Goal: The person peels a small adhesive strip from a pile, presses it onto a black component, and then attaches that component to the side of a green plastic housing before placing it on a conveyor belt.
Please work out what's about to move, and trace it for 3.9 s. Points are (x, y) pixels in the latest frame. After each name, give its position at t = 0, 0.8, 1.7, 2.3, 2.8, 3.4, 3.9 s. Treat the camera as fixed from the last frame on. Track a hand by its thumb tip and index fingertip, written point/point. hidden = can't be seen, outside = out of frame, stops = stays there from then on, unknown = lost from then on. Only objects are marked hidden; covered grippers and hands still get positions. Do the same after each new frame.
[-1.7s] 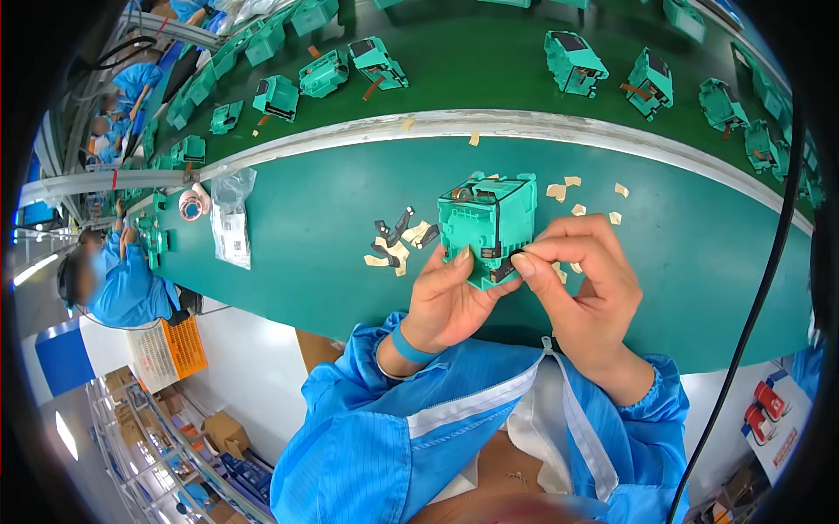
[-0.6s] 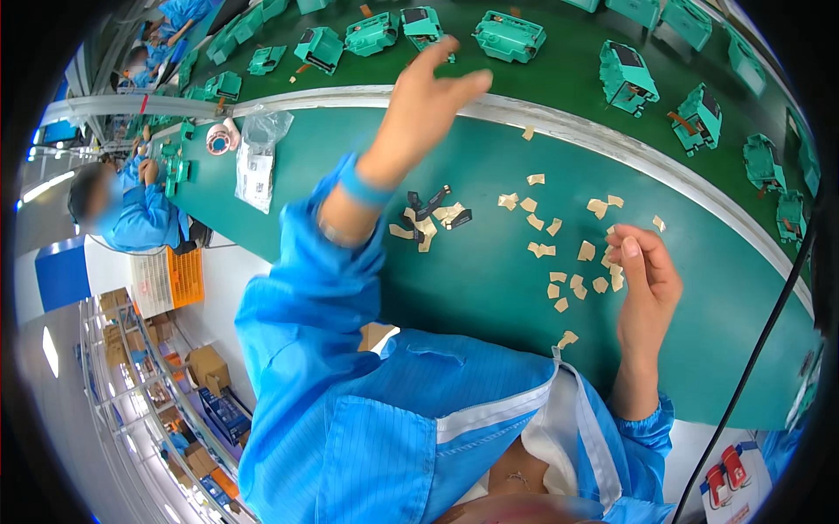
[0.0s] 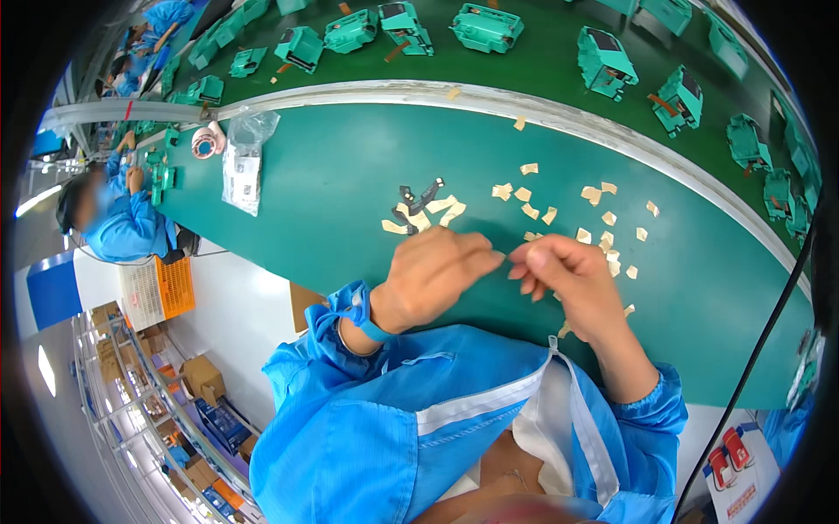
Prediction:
black adhesive flex strip: (503, 257) (551, 270) (565, 278) (570, 271) (575, 280) (572, 285) (564, 292)
left hand: (473, 251)/(486, 250) (532, 285)/(542, 275) (542, 275)/(561, 264) (545, 276)/(554, 263) (559, 289)/(570, 281) (555, 287)/(562, 287) (550, 281)/(556, 282)
right hand: (524, 258)/(516, 260) (554, 280)/(558, 257) (574, 288)/(587, 239) (580, 311)/(595, 305) (587, 291)/(588, 284) (582, 299)/(584, 289) (583, 302)/(585, 292)

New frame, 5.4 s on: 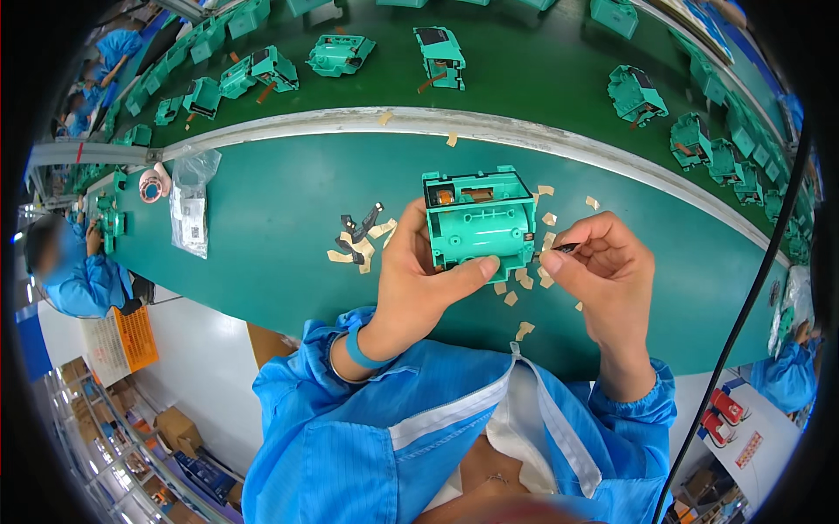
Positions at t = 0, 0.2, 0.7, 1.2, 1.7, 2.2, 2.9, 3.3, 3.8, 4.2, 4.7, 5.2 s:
green plastic housing: (478, 224) (476, 223) (482, 223) (481, 221) (482, 227) (488, 230) (502, 231) (492, 229) (488, 228) (484, 223) (456, 58) (419, 58)
black adhesive flex strip: (565, 248) (557, 249) (558, 248) (557, 249) (537, 255) (520, 277) (503, 275) (500, 274) (495, 273) (479, 261) hidden hidden
left hand: (493, 260)/(467, 198) (491, 258)/(465, 199) (501, 264)/(467, 205) (499, 270)/(464, 204) (469, 251)/(479, 215) (459, 262)/(452, 199) (444, 247)/(471, 206) (438, 245)/(457, 201) (435, 243)/(459, 204) (431, 243)/(454, 199) (448, 56)/(428, 58) (378, 218)/(375, 194)
right hand: (548, 255)/(564, 240) (542, 258)/(557, 239) (541, 255)/(558, 242) (540, 256)/(557, 243) (550, 257)/(538, 230) (535, 279)/(556, 254) (517, 274)/(533, 259) (515, 271)/(530, 259) (510, 274)/(526, 259) (531, 243)/(541, 210) (570, 206)/(551, 196) (550, 218)/(539, 213)

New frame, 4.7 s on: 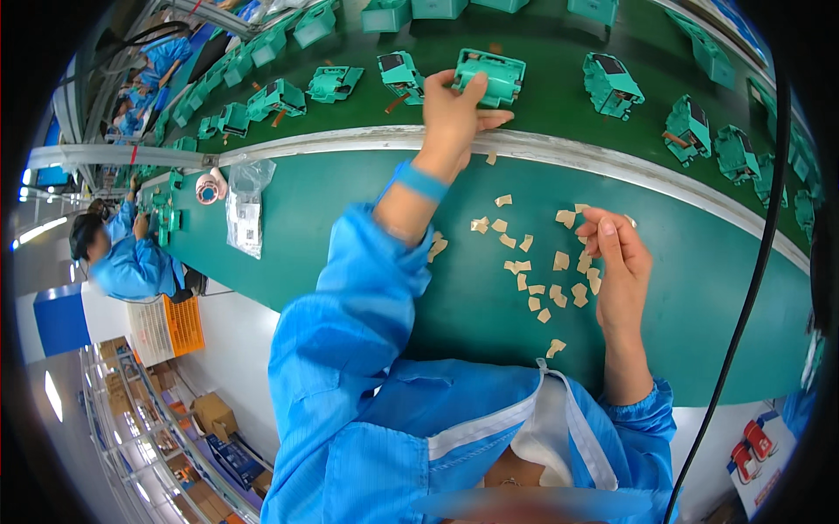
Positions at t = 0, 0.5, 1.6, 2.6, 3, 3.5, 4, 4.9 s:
green plastic housing: (490, 76) (445, 82) stops
black adhesive flex strip: hidden hidden (467, 267) (505, 277) (519, 277) (527, 291) (535, 292) (543, 299)
left hand: (484, 74)/(468, 76) (421, 229)/(418, 207) (425, 266)/(432, 246) (482, 284)/(494, 271) (487, 280)/(503, 270) (511, 298)/(515, 284) (515, 303)/(525, 291) (525, 307)/(531, 299)
right hand: (602, 223)/(585, 212) (582, 235)/(573, 230) (479, 265)/(473, 242) (514, 282)/(517, 253) (523, 291)/(521, 290) (532, 296)/(535, 286) (539, 296)/(545, 282) (547, 302)/(556, 283)

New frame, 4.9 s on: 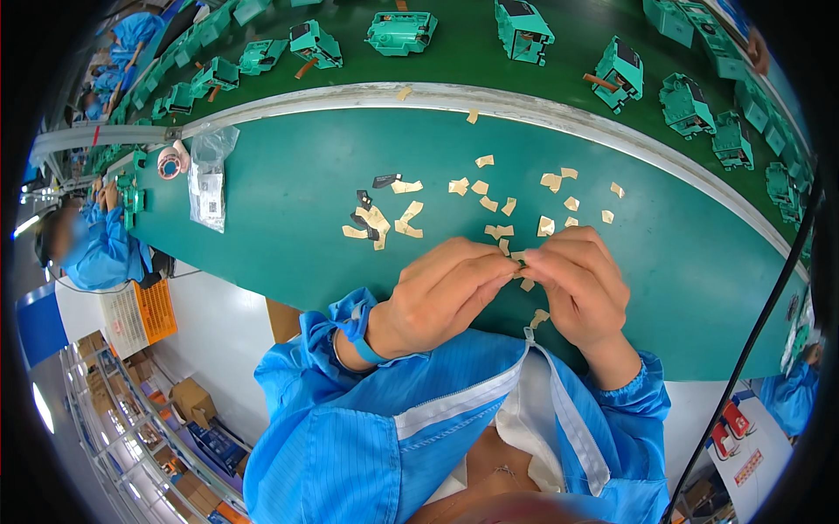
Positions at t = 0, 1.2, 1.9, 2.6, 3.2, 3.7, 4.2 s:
green plastic housing: (617, 72) (617, 72) (587, 74) (503, 191) (503, 192) (501, 192) (469, 189)
black adhesive flex strip: (519, 263) (517, 270) (659, 42) (602, 231) (585, 227) (582, 226) (529, 233)
left hand: (500, 271)/(506, 263) (505, 256)/(517, 260) (474, 238)/(478, 195) (476, 247)/(487, 195) (477, 248)/(482, 191) (484, 256)/(478, 187) (438, 235)/(455, 185)
right hand: (524, 266)/(534, 246) (531, 277)/(531, 269) (607, 83)/(658, 55) (590, 239)/(605, 221) (567, 237)/(585, 219) (563, 235)/(581, 218) (583, 250)/(605, 183)

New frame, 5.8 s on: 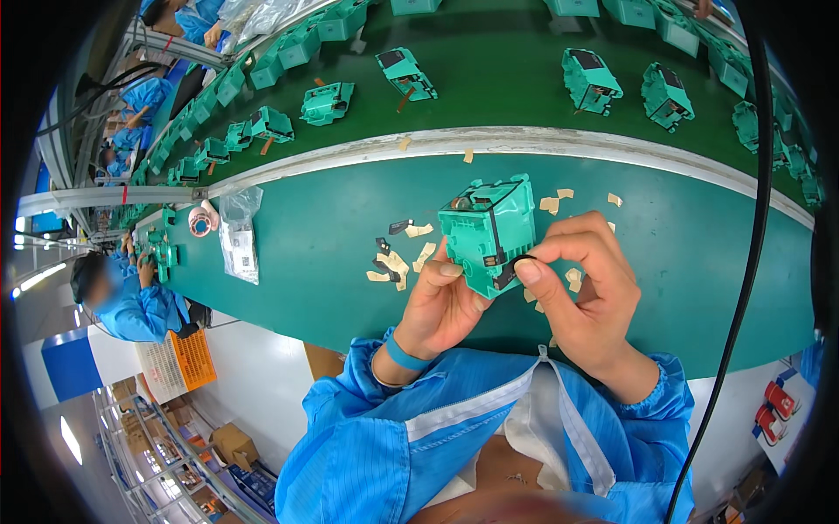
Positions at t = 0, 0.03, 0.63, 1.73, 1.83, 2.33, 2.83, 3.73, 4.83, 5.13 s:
green plastic housing: (488, 233) (487, 233) (489, 237) (490, 247) (493, 248) (493, 250) (495, 254) (496, 257) (394, 83) (394, 83)
black adhesive flex strip: (509, 272) (508, 273) (512, 279) (550, 263) (552, 264) hidden hidden hidden hidden hidden
left hand: (451, 265)/(476, 216) (451, 264)/(477, 216) (459, 264)/(480, 215) (482, 295)/(437, 219) (483, 296)/(430, 221) (487, 305)/(430, 227) (484, 298)/(436, 224) (484, 305)/(433, 231) (386, 107)/(373, 99) (397, 233)/(391, 218)
right hand: (522, 269)/(538, 260) (522, 270)/(538, 262) (519, 257)/(522, 260) (554, 267)/(550, 244) (557, 269)/(550, 251) (556, 267)/(557, 258) (557, 269)/(554, 264) (553, 273)/(551, 268) (600, 241)/(594, 234) (561, 262)/(559, 253)

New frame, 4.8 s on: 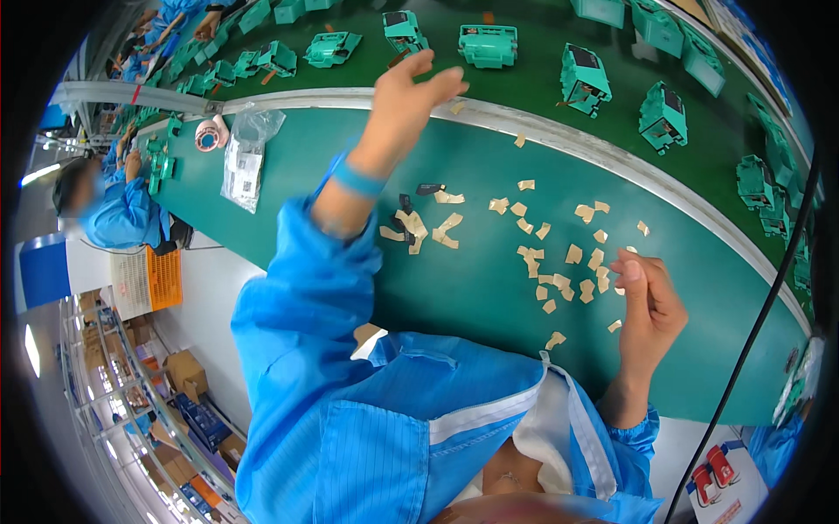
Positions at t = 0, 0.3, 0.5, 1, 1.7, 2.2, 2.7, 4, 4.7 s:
black adhesive flex strip: (430, 189) (427, 191) (431, 197) (427, 205) stops
beige-backed black flex strip: (450, 198) (450, 198) (450, 198) (466, 219) (490, 251) (515, 287) (529, 323) (577, 288) (572, 285)
left hand: (451, 67)/(434, 56) (420, 196)/(419, 179) (421, 197)/(422, 181) (408, 213)/(413, 205) (399, 222)/(421, 199) (488, 295)/(510, 283) (495, 335)/(513, 333) (559, 293)/(568, 283) (550, 282)/(562, 270)
right hand: (625, 262)/(620, 254) (584, 270)/(583, 261) (572, 279)/(572, 269) (521, 264)/(522, 252) (497, 255)/(489, 243) (515, 304)/(520, 294) (534, 350)/(539, 329) (578, 294)/(587, 286) (573, 297)/(590, 284)

